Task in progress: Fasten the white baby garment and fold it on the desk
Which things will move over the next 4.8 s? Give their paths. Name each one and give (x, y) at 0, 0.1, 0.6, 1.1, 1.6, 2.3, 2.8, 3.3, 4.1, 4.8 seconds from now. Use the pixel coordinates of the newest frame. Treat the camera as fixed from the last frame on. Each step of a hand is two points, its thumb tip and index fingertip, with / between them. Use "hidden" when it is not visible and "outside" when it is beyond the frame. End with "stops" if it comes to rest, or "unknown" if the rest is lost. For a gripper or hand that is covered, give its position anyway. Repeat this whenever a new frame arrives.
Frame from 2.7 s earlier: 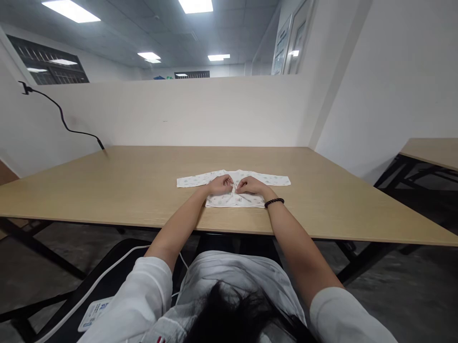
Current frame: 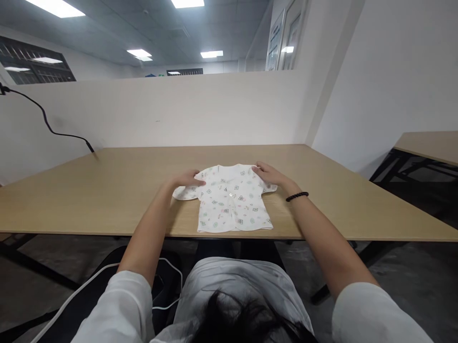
white patterned baby shirt: (231, 197) (231, 199) (232, 161) (234, 211) (232, 212) (234, 205) stops
left hand: (204, 185)/(203, 182) (202, 189)/(203, 186) (189, 161)/(191, 159) (186, 240)/(189, 215) (162, 216)/(155, 211) (166, 206)/(159, 208) (166, 200)/(161, 197) (170, 204)/(157, 197) (206, 196)/(213, 188) (217, 237)/(215, 212)
right hand: (250, 172)/(257, 175) (254, 177)/(263, 178) (273, 157)/(272, 158) (285, 229)/(277, 218) (290, 214)/(293, 205) (295, 206)/(307, 203) (294, 191)/(297, 186) (222, 216)/(219, 194) (264, 196)/(268, 185) (240, 216)/(242, 210)

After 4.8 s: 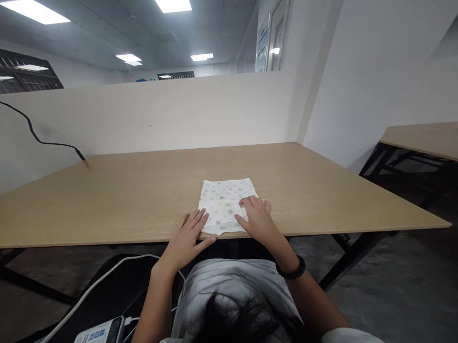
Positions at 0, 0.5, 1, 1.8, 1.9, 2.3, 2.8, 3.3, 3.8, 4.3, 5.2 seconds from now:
white patterned baby shirt: (228, 204) (229, 207) (230, 195) (228, 189) stops
left hand: (213, 238)/(211, 213) (201, 240)/(206, 227) (205, 187)/(204, 187) (208, 176)/(207, 169) (218, 178)/(217, 169) (229, 187)/(229, 180) (219, 187)/(218, 181) (211, 181)/(209, 174) (224, 192)/(227, 187) (225, 193)/(230, 188) (215, 186)/(213, 178)
right hand: (235, 216)/(237, 210) (260, 240)/(251, 219) (254, 186)/(255, 190) (243, 178)/(244, 174) (237, 177)/(238, 170) (228, 184)/(227, 178) (230, 185)/(232, 180) (241, 179)/(241, 176) (234, 189)/(228, 190) (233, 188)/(229, 185) (237, 182)/(239, 175)

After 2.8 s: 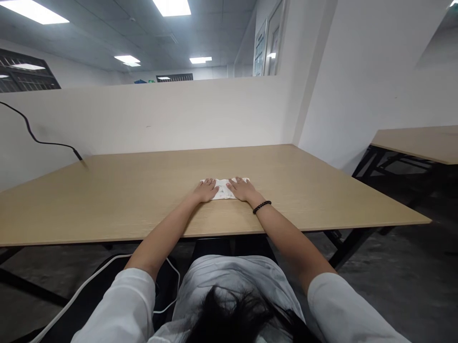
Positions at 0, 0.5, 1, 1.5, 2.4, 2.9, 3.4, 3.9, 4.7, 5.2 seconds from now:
left hand: (218, 188)/(216, 182) (209, 181)/(208, 175) (222, 192)/(226, 187) (223, 193)/(228, 188) (214, 186)/(212, 179) (203, 183)/(200, 184) (207, 183)/(204, 177) (205, 181)/(203, 177) (202, 183)/(198, 172) (215, 187)/(209, 180)
right hand: (228, 185)/(230, 180) (239, 180)/(239, 176) (232, 189)/(227, 190) (231, 189)/(227, 185) (235, 182)/(237, 176) (251, 176)/(258, 177) (244, 179)/(245, 176) (246, 176)/(247, 176) (247, 180)/(246, 178) (234, 184)/(240, 179)

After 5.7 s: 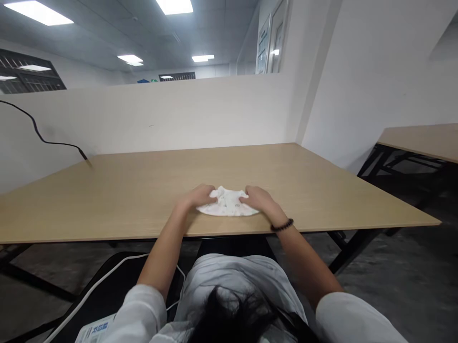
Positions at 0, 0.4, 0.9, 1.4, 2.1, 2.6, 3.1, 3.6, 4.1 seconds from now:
white patterned baby shirt: (228, 202) (236, 274) (236, 286) (235, 286) (236, 285) (248, 279) (240, 284) (241, 285) (240, 279)
left hand: (217, 201)/(216, 198) (216, 267)/(213, 262) (238, 262)/(240, 262) (238, 270)/(239, 269) (245, 269)/(241, 267) (250, 283)/(248, 283) (247, 265)/(243, 267) (244, 271)/(248, 269) (243, 265)/(238, 268)
right hand: (241, 200)/(247, 199) (263, 261)/(263, 253) (242, 262)/(238, 266) (239, 262)/(239, 269) (244, 269)/(243, 273) (255, 253)/(255, 257) (243, 271)/(245, 270) (248, 264)/(247, 267) (249, 267)/(243, 254)

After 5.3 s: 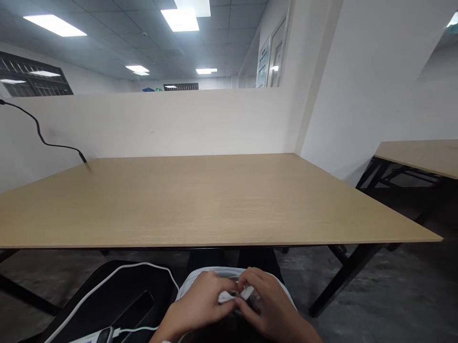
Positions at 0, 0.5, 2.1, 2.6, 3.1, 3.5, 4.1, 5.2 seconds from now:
white patterned baby shirt: (235, 297) (228, 296) (234, 301) (252, 269) (233, 237) (228, 224) (225, 214) (228, 216)
left hand: (240, 299)/(243, 301) (237, 288)/(235, 294) (210, 277)/(205, 279) (177, 225)/(186, 235) (188, 202)/(181, 209) (200, 171)/(188, 177) (192, 198)/(187, 193) (214, 192)/(217, 191)
right hand: (246, 296)/(240, 294) (235, 293)/(239, 295) (268, 280)/(263, 283) (334, 257)/(330, 258) (295, 206)/(295, 210) (257, 171)/(271, 180) (264, 197)/(265, 195) (241, 189)/(238, 190)

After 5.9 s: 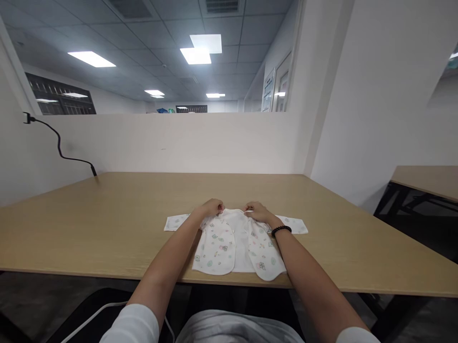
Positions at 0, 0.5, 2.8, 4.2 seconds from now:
white patterned baby shirt: (235, 242) (235, 234) (230, 221) (235, 230)
left hand: (218, 213)/(222, 214) (219, 206)/(220, 207) (227, 209)/(225, 211) (236, 217)/(235, 218)
right hand: (246, 214)/(244, 213) (249, 208)/(245, 210) (247, 218)/(241, 218) (243, 226)/(252, 223)

